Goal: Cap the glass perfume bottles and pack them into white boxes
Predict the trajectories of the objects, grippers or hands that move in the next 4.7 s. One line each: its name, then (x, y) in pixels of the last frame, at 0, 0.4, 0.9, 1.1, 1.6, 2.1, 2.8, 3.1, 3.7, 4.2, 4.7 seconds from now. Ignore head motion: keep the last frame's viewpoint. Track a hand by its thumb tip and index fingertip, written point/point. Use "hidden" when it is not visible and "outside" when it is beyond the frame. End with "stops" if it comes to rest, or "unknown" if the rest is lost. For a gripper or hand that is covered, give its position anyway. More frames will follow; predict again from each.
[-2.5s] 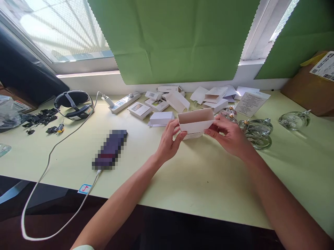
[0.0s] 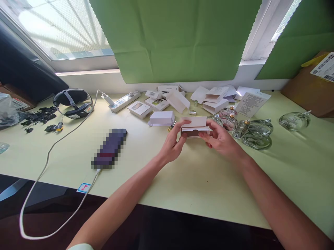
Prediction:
white printed perfume box: (195, 128) (193, 129) (190, 132) (190, 133) (190, 132) (187, 135) (184, 139) (185, 135) (188, 135) stops
left hand: (186, 134)/(190, 123) (187, 134)/(189, 122) (182, 137)/(189, 123) (182, 138)/(189, 123) (184, 136)/(189, 122) (181, 127)/(185, 122) (175, 120)/(178, 126) (173, 120)/(179, 124) (179, 130)/(188, 128) (180, 136)/(191, 131) (184, 134)/(190, 129)
right hand: (198, 136)/(196, 125) (198, 134)/(194, 128) (196, 136)/(194, 136) (195, 138)/(193, 137) (198, 133)/(194, 136) (197, 134)/(193, 130) (187, 153)/(184, 143) (189, 149)/(186, 141) (193, 146)/(188, 132) (193, 145)/(188, 131) (193, 142)/(188, 130)

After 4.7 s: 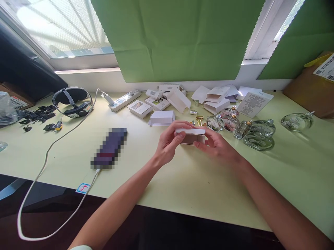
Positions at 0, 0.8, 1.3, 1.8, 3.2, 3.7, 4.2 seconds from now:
white printed perfume box: (190, 137) (193, 136) (193, 135) (189, 135) (180, 117) (190, 129) (184, 134)
left hand: (185, 134)/(192, 129) (189, 132)/(191, 124) (188, 133)/(189, 129) (188, 131)/(186, 122) (185, 113)/(181, 99) (182, 120)/(193, 113) (177, 117)/(186, 122)
right hand: (195, 142)/(190, 130) (201, 132)/(198, 126) (199, 132)/(195, 128) (248, 110)/(240, 112) unknown

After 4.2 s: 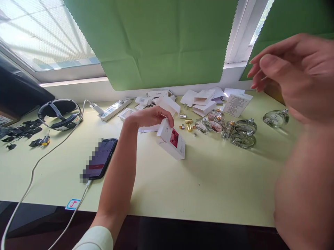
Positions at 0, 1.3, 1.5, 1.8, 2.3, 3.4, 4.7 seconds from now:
white printed perfume box: (172, 140) (161, 110) (161, 107) stops
round pinkish glass perfume bottle: (217, 126) (214, 123) (215, 119) (225, 113) (196, 144) (191, 143) (191, 143)
silver bottle cap: (182, 127) (182, 127) (180, 127) (179, 128) (177, 130) (185, 123) (187, 120)
left hand: (165, 124)/(173, 128) (169, 111)/(169, 112) (178, 130)/(179, 126) (181, 130)/(180, 127) (181, 127)/(179, 126) (190, 128)/(195, 130) (193, 124)/(198, 125)
right hand: (253, 68)/(247, 67) (217, 122)/(220, 112) (218, 118)/(225, 106) (227, 112)/(238, 97) (201, 143)/(198, 132) (207, 130)/(206, 125) (207, 129)/(203, 126)

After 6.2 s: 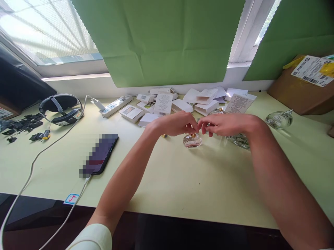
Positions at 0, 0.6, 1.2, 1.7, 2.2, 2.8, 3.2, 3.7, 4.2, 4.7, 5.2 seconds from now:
gold bottle cap: (164, 135) (164, 135) (164, 135) (164, 135) (164, 135) (164, 135) (164, 135) (164, 135) (163, 135) (177, 126) (191, 130)
silver bottle cap: (192, 128) (192, 127) (192, 127) hidden hidden hidden hidden hidden (180, 126) stops
left hand: (193, 132)/(198, 136) (194, 132)/(201, 135) (198, 130)/(201, 132) (200, 133)/(194, 139) (199, 132)/(198, 138) (198, 133)/(198, 138) (199, 133)/(198, 138) (200, 132)/(193, 139) (160, 139)/(167, 131) (175, 131)/(176, 128) (194, 127)/(191, 130)
right hand: (207, 132)/(201, 134) (205, 140)/(204, 137) (205, 142)/(203, 138) (216, 126)/(210, 121) (215, 126)/(209, 120) (216, 126)/(211, 121) (215, 126)/(210, 121) (218, 125)/(212, 119) (219, 124)/(212, 119) (212, 130)/(208, 126) (211, 129)/(207, 125)

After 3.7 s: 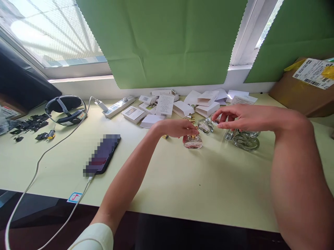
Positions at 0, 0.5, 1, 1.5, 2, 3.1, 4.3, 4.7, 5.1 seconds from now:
gold bottle cap: (165, 137) (164, 136) (179, 128) (192, 131) (193, 135) hidden (193, 135) stops
left hand: (201, 133)/(194, 141) (162, 140)/(168, 132) (177, 133)/(177, 130) (195, 128)/(192, 131) (203, 131)/(194, 136) (206, 141)/(201, 140) (167, 117)/(164, 108) (169, 118)/(166, 102) (174, 112)/(160, 97)
right hand: (218, 127)/(213, 121) (219, 126)/(213, 121) (213, 132)/(209, 128) (211, 131)/(208, 127) (211, 131)/(208, 127) (217, 107)/(210, 109) (198, 135)/(193, 126) (192, 145)/(187, 139) (191, 144)/(186, 139)

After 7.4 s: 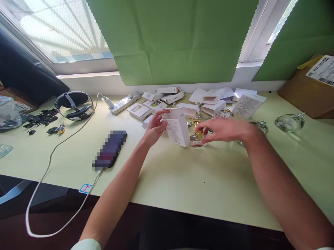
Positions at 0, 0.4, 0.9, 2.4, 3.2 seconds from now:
white printed perfume box: (177, 128) (179, 127) (193, 137) stops
round pinkish glass perfume bottle: (198, 140) (202, 142) (193, 122) (191, 131) (192, 133)
gold bottle cap: (199, 133) (205, 133) (205, 110) (192, 129) (192, 131)
left hand: (168, 122)/(168, 114) (172, 123)/(171, 114) (188, 137)/(186, 123) (187, 137)/(187, 121) (184, 131)/(186, 124)
right hand: (200, 143)/(197, 135) (203, 142)/(200, 137) (199, 122)/(195, 111) (199, 127)/(193, 130) (202, 135)/(198, 131)

